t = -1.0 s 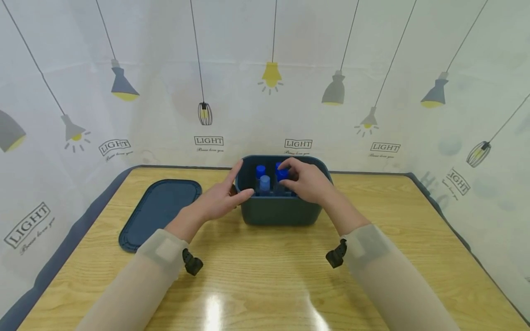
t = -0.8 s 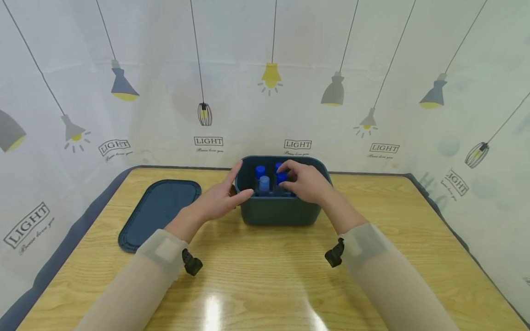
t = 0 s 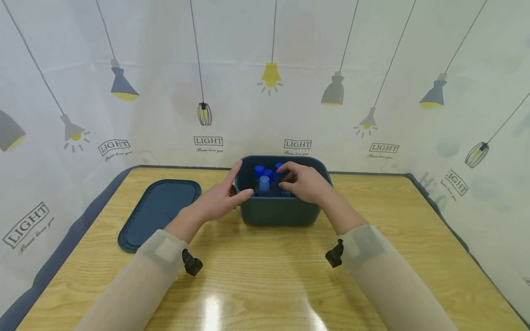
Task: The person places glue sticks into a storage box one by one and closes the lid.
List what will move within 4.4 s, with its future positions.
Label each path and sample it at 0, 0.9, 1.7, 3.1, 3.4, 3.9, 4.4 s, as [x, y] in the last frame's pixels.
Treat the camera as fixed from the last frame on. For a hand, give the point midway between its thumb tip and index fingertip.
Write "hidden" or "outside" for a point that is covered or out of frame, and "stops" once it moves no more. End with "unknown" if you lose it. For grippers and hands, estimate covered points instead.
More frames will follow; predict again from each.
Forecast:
dark blue storage box lid: [161, 213] [161, 213] [161, 213] [161, 213] [163, 215] [161, 215] [166, 203]
left hand: [249, 175] [249, 175] [246, 171] [133, 228] [132, 228] [130, 222] [143, 202]
right hand: [278, 179] [279, 177] [302, 161] [323, 185] stops

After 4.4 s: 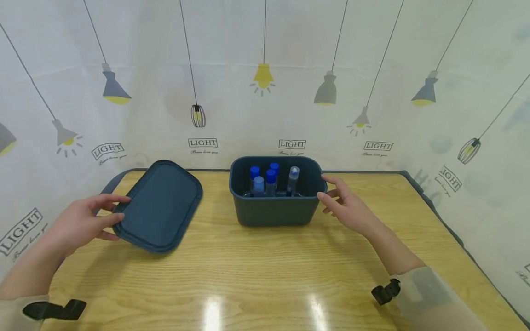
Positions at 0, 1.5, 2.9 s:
dark blue storage box lid: [159, 206] [273, 142] [276, 175]
left hand: [137, 205] [240, 147] [248, 198]
right hand: [318, 185] [322, 160] [311, 193]

